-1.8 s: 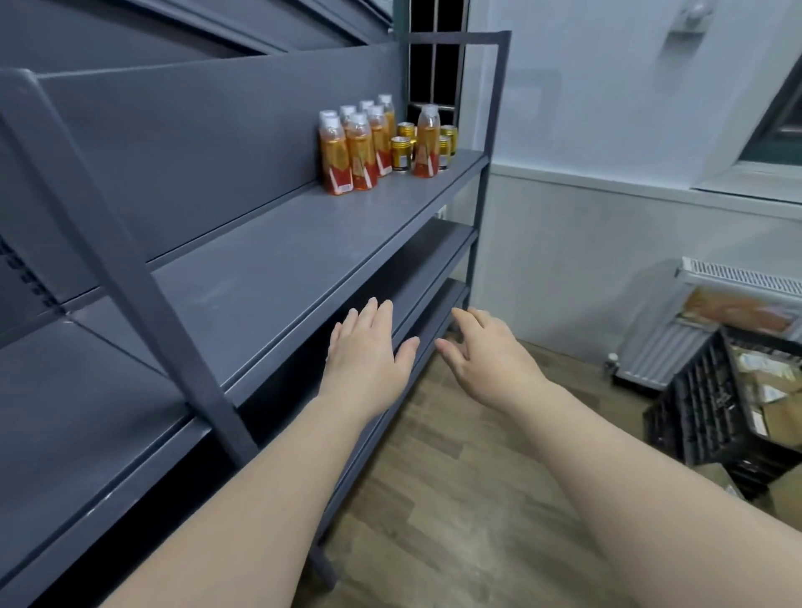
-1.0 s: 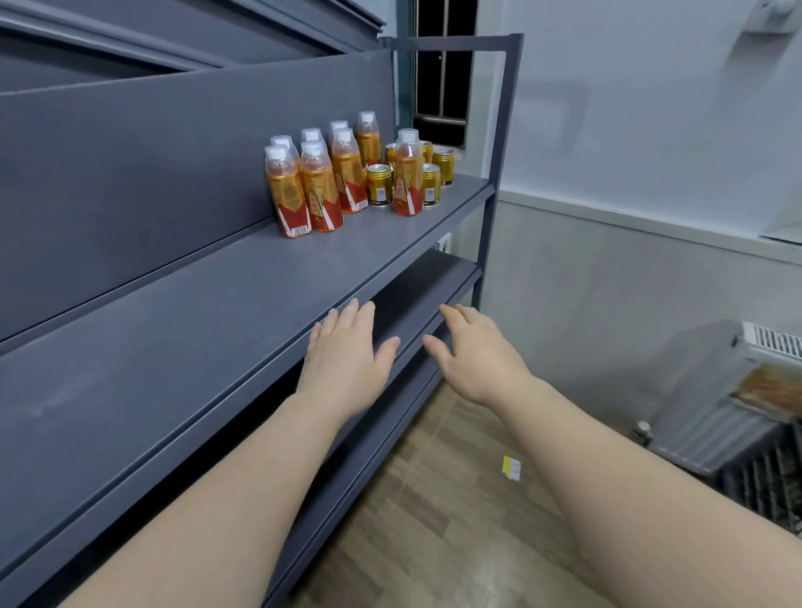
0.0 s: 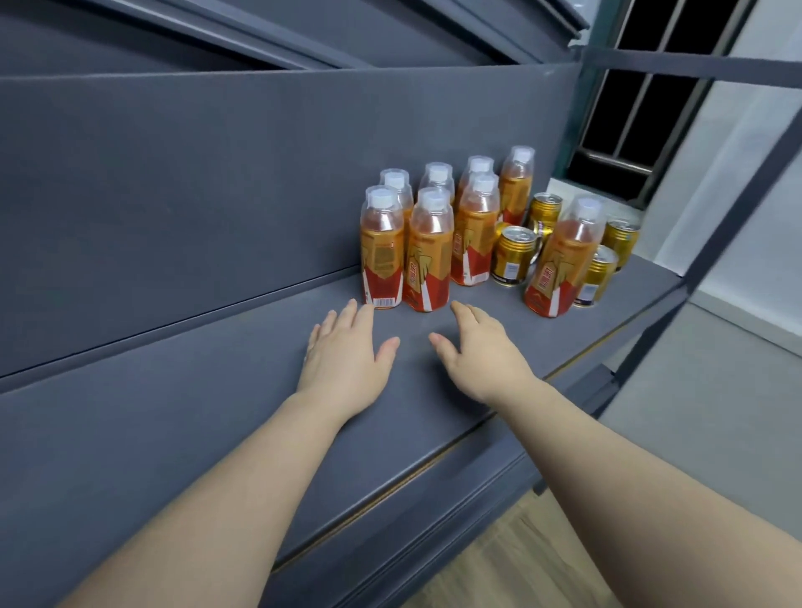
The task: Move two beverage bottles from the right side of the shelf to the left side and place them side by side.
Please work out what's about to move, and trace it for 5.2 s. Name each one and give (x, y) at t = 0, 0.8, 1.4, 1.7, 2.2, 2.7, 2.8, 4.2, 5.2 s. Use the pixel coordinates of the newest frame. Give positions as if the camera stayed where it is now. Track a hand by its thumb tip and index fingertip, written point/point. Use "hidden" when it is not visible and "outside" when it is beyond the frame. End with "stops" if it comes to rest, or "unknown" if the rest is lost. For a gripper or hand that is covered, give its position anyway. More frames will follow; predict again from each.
orange drink bottle with clear cap: (382, 251) (382, 246) (380, 245) (379, 246) (375, 252) (333, 282) (314, 299) hidden hidden
orange drink bottle with clear cap: (429, 252) (428, 249) (435, 248) (436, 248) (438, 250) (404, 267) (388, 279) outside hidden
left hand: (393, 334)/(366, 297) (399, 273)/(346, 251) (405, 263)/(365, 250) (405, 263)/(365, 252) (402, 269)/(363, 255) (366, 300)/(318, 284) (350, 316)/(298, 299) unknown
right hand: (431, 330)/(454, 295) (407, 270)/(437, 242) (417, 269)/(443, 241) (417, 269)/(444, 242) (417, 267)/(445, 242) (382, 294)/(408, 260) (366, 308)/(392, 272) outside unknown

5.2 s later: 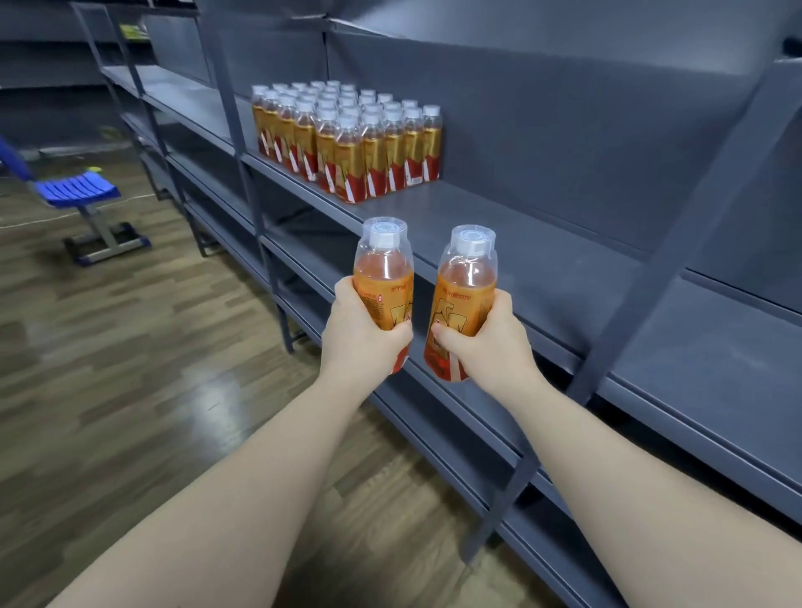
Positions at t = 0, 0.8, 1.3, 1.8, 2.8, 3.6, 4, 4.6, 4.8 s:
orange drink bottle with clear cap: (383, 292) (370, 190) (399, 159) (428, 157) (453, 157) (453, 159) (453, 158) (459, 156) (460, 155)
orange drink bottle with clear cap: (461, 302) (425, 195) (450, 173) (475, 170) (485, 166) (486, 167) stops
left hand: (410, 318)/(369, 281) (389, 211)/(358, 184) (411, 178)/(392, 155) (437, 175)/(423, 154) (458, 170)/(449, 151) (447, 172)/(442, 153) (458, 182)/(441, 156) (456, 177)/(447, 155) (458, 177)/(449, 154)
right hand: (434, 322)/(471, 295) (406, 210)/(434, 194) (432, 182)/(460, 175) (456, 177)/(487, 171) (464, 175)/(495, 168) (468, 178)/(500, 167) (469, 179)/(498, 170) (469, 178)/(494, 178) (471, 177)/(498, 178)

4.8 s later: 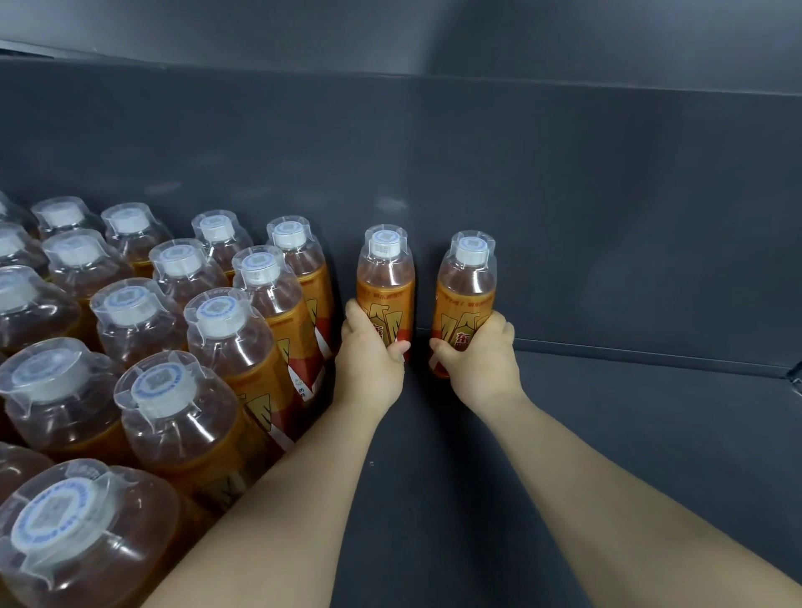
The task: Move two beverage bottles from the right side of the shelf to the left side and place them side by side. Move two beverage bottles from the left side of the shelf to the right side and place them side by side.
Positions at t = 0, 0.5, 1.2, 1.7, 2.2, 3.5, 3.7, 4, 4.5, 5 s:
left hand: (401, 338)/(353, 294) (401, 341)/(354, 297) (418, 369)/(361, 318) (519, 498)/(467, 406) outside unknown
right hand: (434, 335)/(477, 314) (433, 339)/(477, 317) (457, 383)/(520, 345) (556, 523)/(589, 449) outside unknown

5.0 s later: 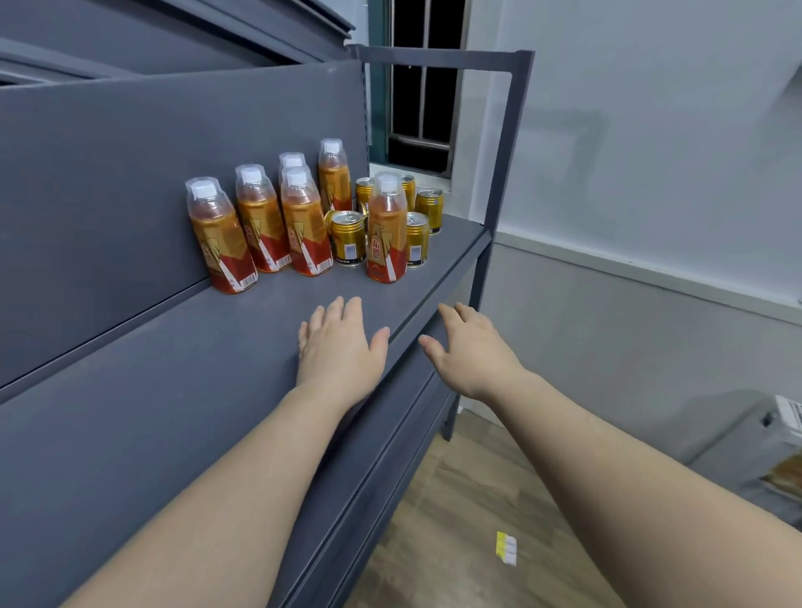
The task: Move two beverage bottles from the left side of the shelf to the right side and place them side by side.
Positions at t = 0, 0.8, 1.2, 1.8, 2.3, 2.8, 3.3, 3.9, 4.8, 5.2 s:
orange drink bottle with clear cap: (306, 223) (306, 223) (306, 223) (306, 220) (307, 222) (314, 233) (316, 236) (316, 237) (297, 321) (147, 553)
orange drink bottle with clear cap: (387, 231) (389, 228) (386, 229) (365, 231) (368, 233) (368, 232) (368, 233) (370, 231) (375, 290) (273, 435)
left hand: (382, 324)/(351, 294) (338, 263)/(304, 247) (325, 254)/(292, 243) (326, 237)/(282, 217) (327, 233)/(291, 226) (337, 241)/(296, 224) (339, 251)/(296, 229) (338, 250)/(297, 229) (332, 327)/(264, 311) (226, 531)/(72, 565)
right hand: (423, 333)/(441, 299) (372, 239)/(408, 193) (365, 233)/(393, 197) (349, 235)/(368, 194) (352, 238)/(371, 198) (351, 240)/(370, 202) (351, 241)/(372, 206) (352, 239)/(373, 205) (358, 303)/(368, 248) (252, 479)/(254, 380)

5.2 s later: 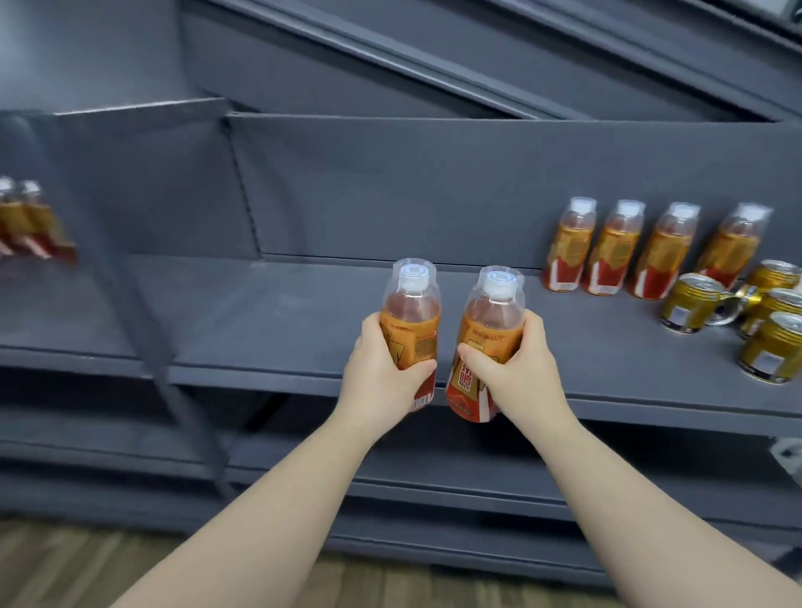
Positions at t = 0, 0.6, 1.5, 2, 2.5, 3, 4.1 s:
orange drink bottle with clear cap: (410, 331) outside outside outside outside outside outside
orange drink bottle with clear cap: (486, 342) (21, 416) outside outside outside outside outside
left hand: (434, 356)/(394, 312) (29, 428)/outside outside outside outside outside (9, 258)/outside
right hand: (460, 344)/(500, 307) (52, 414)/(106, 354) outside outside outside outside/(23, 212) (28, 259)/(56, 237)

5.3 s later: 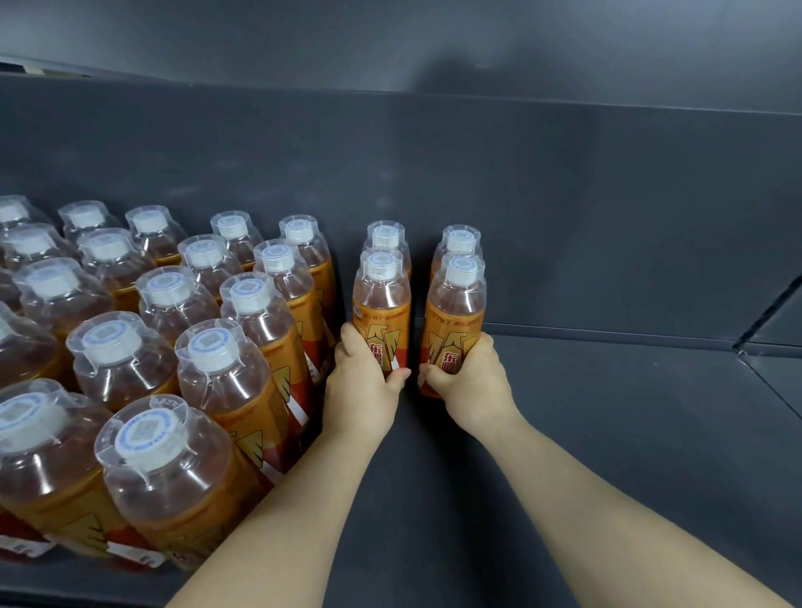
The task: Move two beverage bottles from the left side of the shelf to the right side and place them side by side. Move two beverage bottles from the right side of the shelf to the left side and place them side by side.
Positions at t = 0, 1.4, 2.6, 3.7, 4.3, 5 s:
orange drink bottle with clear cap: (381, 316) (392, 347) hidden hidden hidden hidden
orange drink bottle with clear cap: (452, 323) (468, 347) hidden hidden hidden hidden
left hand: (406, 364)/(348, 321) (553, 465)/(494, 396) unknown
right hand: (422, 363)/(457, 338) (621, 518)/(652, 454) unknown

